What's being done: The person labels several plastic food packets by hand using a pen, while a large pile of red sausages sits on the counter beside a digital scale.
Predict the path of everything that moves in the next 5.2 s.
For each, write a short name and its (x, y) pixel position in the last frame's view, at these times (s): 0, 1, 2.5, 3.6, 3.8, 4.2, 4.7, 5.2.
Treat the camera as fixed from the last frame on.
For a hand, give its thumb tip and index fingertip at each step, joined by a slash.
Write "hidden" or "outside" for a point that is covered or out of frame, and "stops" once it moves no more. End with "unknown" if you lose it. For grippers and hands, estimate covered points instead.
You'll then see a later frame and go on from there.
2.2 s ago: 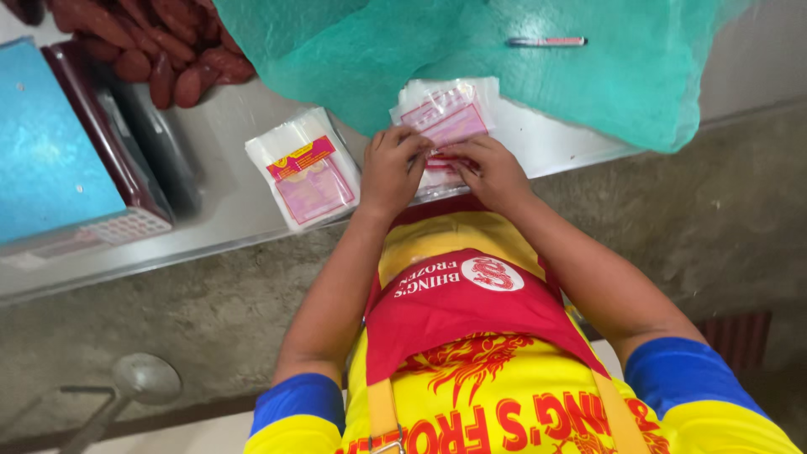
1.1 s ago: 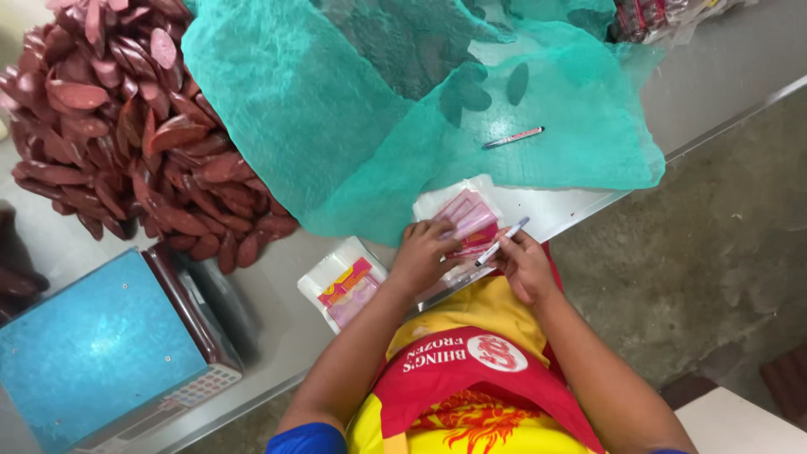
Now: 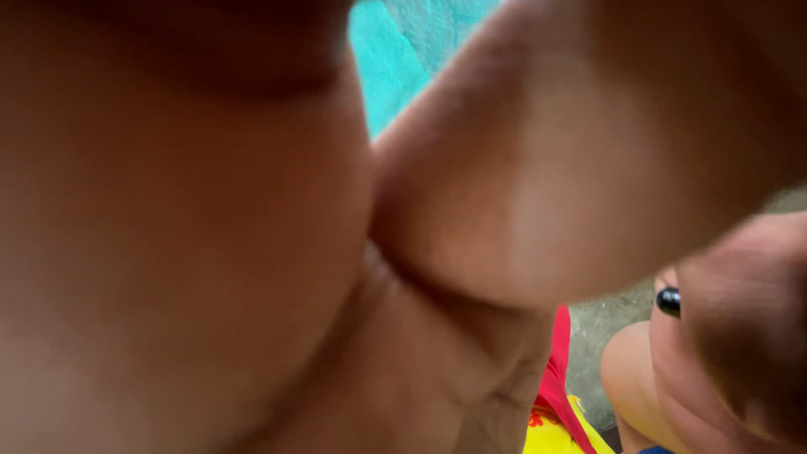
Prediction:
white marker pen: (670, 301) (662, 226) (513, 251) (522, 209) (511, 210) (501, 169) (512, 219) (524, 223)
bunch of printed plastic packets: (472, 193) (472, 193) (472, 193) (464, 189) stops
left hand: outside/(258, 256) (149, 430)/(286, 141) (486, 260)/(485, 259) (454, 225)/(453, 216) (447, 213)/(448, 206) (441, 193)/(440, 176) (437, 200)/(445, 190) (448, 213)/(445, 185)
right hand: (765, 403)/(755, 297) (775, 369)/(754, 252) (483, 248)/(475, 230) (494, 208)/(504, 189) (479, 221)/(490, 189) (480, 183)/(482, 154) (497, 198)/(486, 204) (496, 199)/(506, 212)

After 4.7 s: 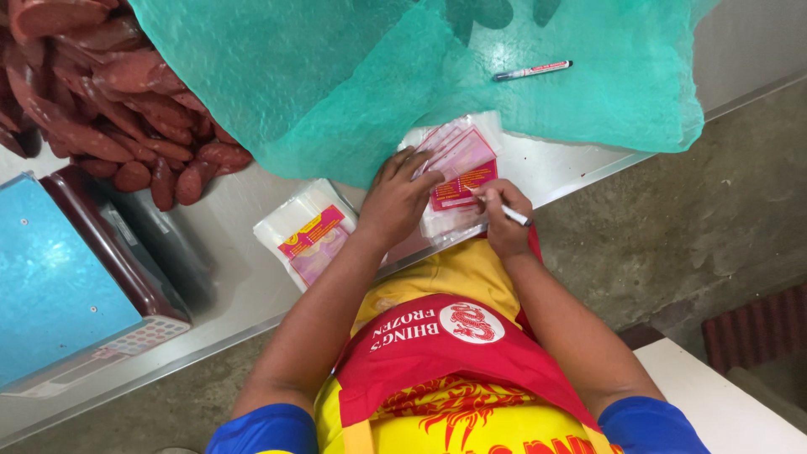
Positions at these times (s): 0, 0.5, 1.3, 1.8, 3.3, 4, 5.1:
white marker pen: (506, 211) (517, 214) (509, 218) (510, 212) (515, 234) (505, 223) (475, 203)
left hand: (427, 189)/(436, 177) (438, 202)/(436, 171) (438, 200)/(435, 170) (426, 192)/(433, 169) (439, 190)/(436, 182) (430, 178)/(429, 171) (428, 175)/(427, 165)
right hand: (492, 188)/(478, 193) (489, 187)/(499, 202) (484, 193)/(495, 206) (484, 187)/(494, 201) (491, 210)/(501, 221) (482, 200)/(494, 214) (448, 183)/(459, 195)

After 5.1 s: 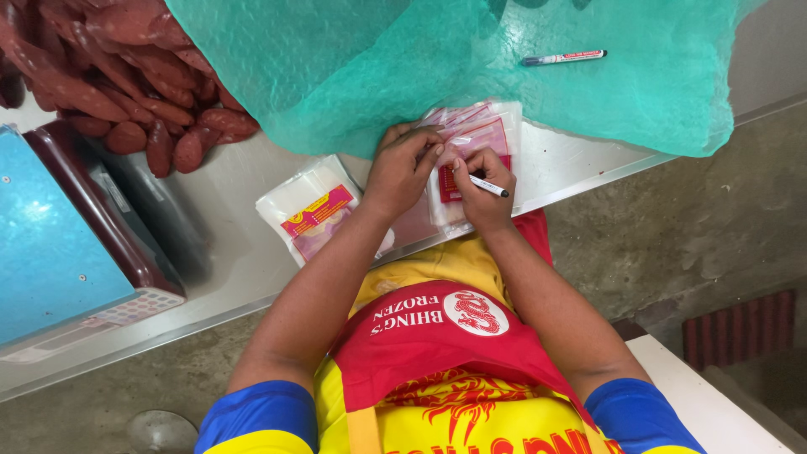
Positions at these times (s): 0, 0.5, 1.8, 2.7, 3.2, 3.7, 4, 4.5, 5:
white marker pen: (483, 184) (522, 174) (530, 168) (570, 166) (584, 168) (498, 155) hidden hidden hidden
bunch of printed plastic packets: (472, 149) (472, 148) (465, 140) (477, 169) (457, 163) (386, 110) (418, 184) (405, 223) (403, 225)
left hand: (438, 149)/(437, 139) (438, 147)/(437, 137) (440, 149)/(426, 103) (424, 177)/(440, 166) (420, 180)/(417, 153) (362, 145)/(341, 135) (373, 219)/(379, 207) (384, 279)/(379, 240) (396, 273)/(392, 245)
right hand: (456, 160)/(467, 175) (494, 149)/(502, 164) (512, 154)/(515, 160) (598, 149)/(561, 156) (591, 145)/(567, 133) (494, 135)/(465, 123) (499, 126)/(434, 135) (458, 169)/(416, 187) (445, 173)/(403, 185)

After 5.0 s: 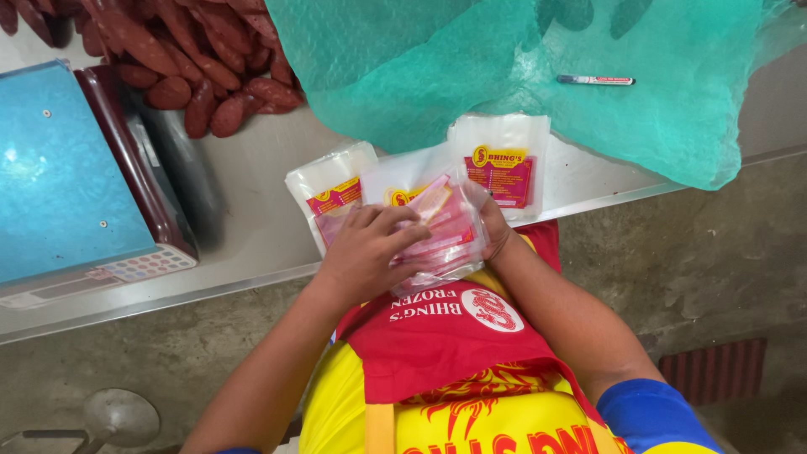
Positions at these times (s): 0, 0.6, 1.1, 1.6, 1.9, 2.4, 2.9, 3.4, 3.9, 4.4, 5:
white marker pen: hidden (478, 204) (479, 199) (474, 202) (469, 200) (466, 233) (394, 217) (403, 213) (455, 191) (555, 191) (550, 208)
bunch of printed plastic packets: (425, 223) (421, 223) (414, 213) (388, 204) (409, 219) (413, 233) (327, 231) (277, 208) (261, 199) (267, 197) (249, 207)
left hand: (418, 266)/(419, 238) (383, 189)/(377, 185) (397, 209)/(366, 169) (343, 193)/(345, 175) (386, 229)/(366, 179) (404, 266)/(373, 211) (303, 248)/(307, 237) (256, 223)/(239, 214) (307, 216)/(271, 180) (300, 218)/(277, 193) (312, 218)/(290, 187)
right hand: (468, 181)/(424, 188) (460, 217)/(422, 206) (448, 216)/(422, 203) (445, 220)/(427, 193) (439, 209)/(418, 195) (429, 253)/(411, 208) (371, 243)/(349, 206) (376, 222)/(358, 188) (431, 179)/(413, 161) (559, 172)/(529, 169) (549, 189)/(528, 193)

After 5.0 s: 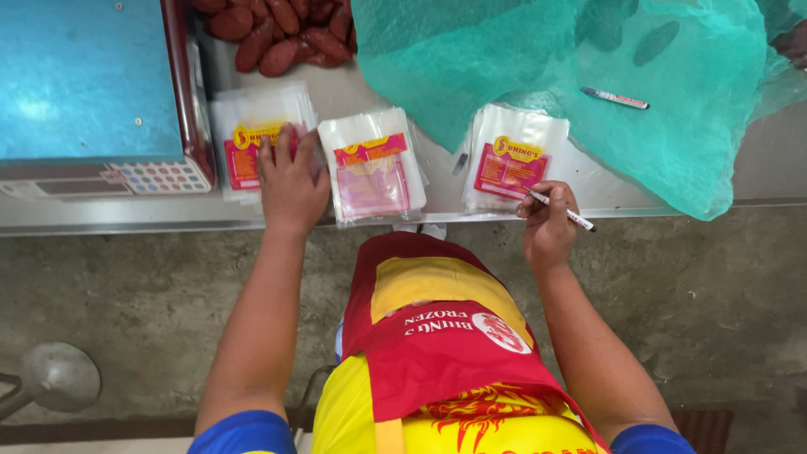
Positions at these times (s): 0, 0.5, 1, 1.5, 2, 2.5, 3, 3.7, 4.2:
white marker pen: (560, 209) (570, 225) (584, 222) (578, 214) (519, 207) (509, 202) (547, 238) (534, 239) (541, 242)
stack of printed plastic packets: (514, 160) (514, 160) (514, 160) (511, 183) (509, 177) stops
left hand: (326, 171)/(312, 133) (310, 164)/(301, 139) (471, 208)/(472, 187) (468, 216)/(469, 199) (474, 218)/(475, 203) stops
right hand: (564, 191)/(541, 192) (567, 204)/(554, 205) (574, 197)/(575, 201) (562, 190)/(564, 190) (496, 183)/(505, 195) (493, 178)/(499, 194) (534, 211)/(535, 225) (519, 212)/(523, 228) (520, 215)/(521, 230)

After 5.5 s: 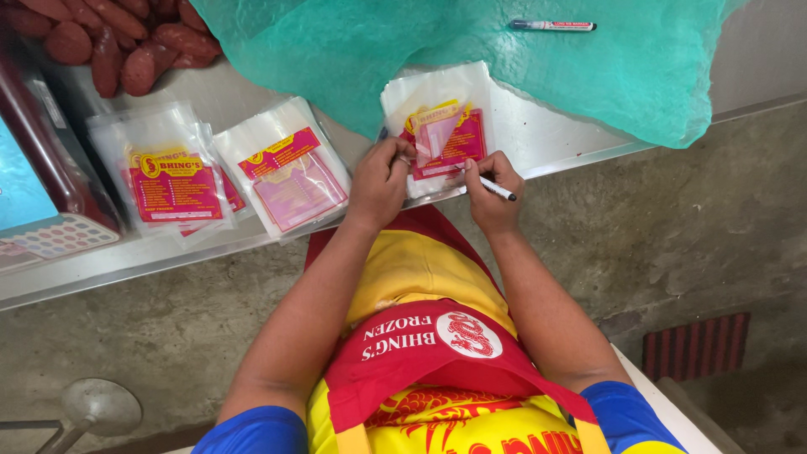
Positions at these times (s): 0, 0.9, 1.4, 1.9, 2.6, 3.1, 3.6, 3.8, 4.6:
white marker pen: (490, 185) (494, 193) (450, 159) (481, 151) (489, 188) (490, 186) (499, 182) (482, 172) (497, 148)
left hand: (399, 158)/(408, 153) (403, 152)/(401, 138) (406, 153)/(398, 134) (408, 157)/(403, 136) (414, 150)/(403, 143) (412, 149)/(401, 143) (410, 145)/(399, 141) (405, 139)/(396, 139) (397, 140)/(388, 133)
right hand: (468, 159)/(478, 176) (471, 159)/(479, 175) (425, 138)/(438, 153) (450, 129)/(459, 143) (465, 162)/(473, 178) (468, 158)/(478, 175) (469, 157)/(478, 174) (459, 146)/(469, 165) (465, 130)/(473, 146)

